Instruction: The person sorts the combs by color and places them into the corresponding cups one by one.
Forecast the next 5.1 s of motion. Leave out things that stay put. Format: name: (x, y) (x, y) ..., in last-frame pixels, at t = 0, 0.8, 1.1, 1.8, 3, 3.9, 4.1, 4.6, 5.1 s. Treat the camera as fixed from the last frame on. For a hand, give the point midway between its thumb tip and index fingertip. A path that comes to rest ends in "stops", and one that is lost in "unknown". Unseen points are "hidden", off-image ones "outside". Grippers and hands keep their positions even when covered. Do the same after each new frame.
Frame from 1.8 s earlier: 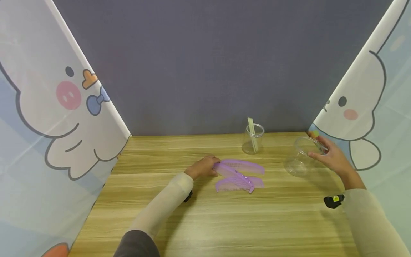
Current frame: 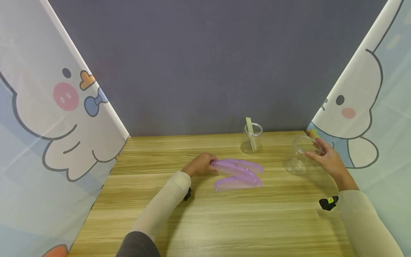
purple comb: (236, 171) (241, 158) (244, 154) (253, 148) (277, 141) (287, 142) (289, 142) (301, 152) (301, 152)
left hand: (218, 171) (222, 160) (225, 157) (236, 149) (261, 141) (277, 140) (280, 138) (286, 138) (261, 143)

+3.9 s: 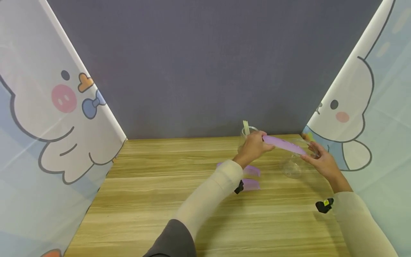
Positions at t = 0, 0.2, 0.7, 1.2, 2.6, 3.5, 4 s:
purple comb: (284, 145) (286, 145) (298, 155) stops
left hand: (273, 142) (276, 141) (282, 141) (258, 145) (224, 163) (225, 170) (224, 170)

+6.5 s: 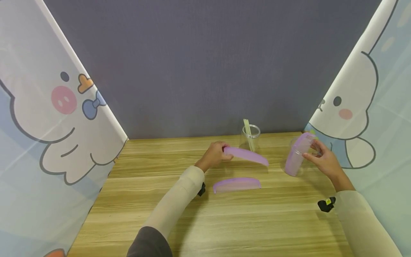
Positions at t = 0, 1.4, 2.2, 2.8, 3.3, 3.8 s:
purple comb: (247, 155) (269, 141) (279, 142) (283, 141) (294, 140) (296, 143)
left hand: (231, 156) (252, 142) (263, 142) (273, 137) (291, 133) (297, 133)

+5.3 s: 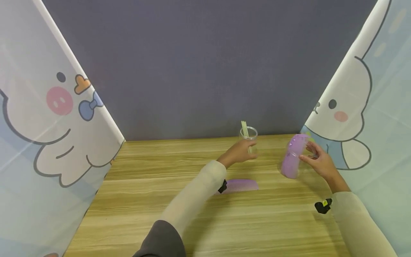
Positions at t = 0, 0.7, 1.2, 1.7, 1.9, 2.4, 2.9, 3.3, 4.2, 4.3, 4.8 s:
purple comb: (238, 186) (238, 186) (238, 186) (235, 186) (235, 186) (235, 185) (235, 185) (235, 185) (235, 178) (235, 177) (237, 172)
left hand: (260, 151) (233, 167) (223, 180) (219, 193) (219, 195) (219, 195) (218, 195) (216, 193) (220, 180) (221, 179) (224, 173)

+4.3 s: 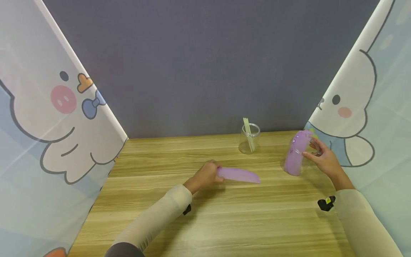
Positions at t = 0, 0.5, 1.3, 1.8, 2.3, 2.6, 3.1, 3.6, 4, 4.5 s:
purple comb: (237, 174) (239, 169) (249, 153) (263, 142) (279, 138) (283, 140) (287, 139) (298, 140) (299, 136) (299, 135)
left hand: (223, 176) (226, 171) (233, 154) (247, 144) (265, 138) (272, 137) (282, 135) (294, 132) stops

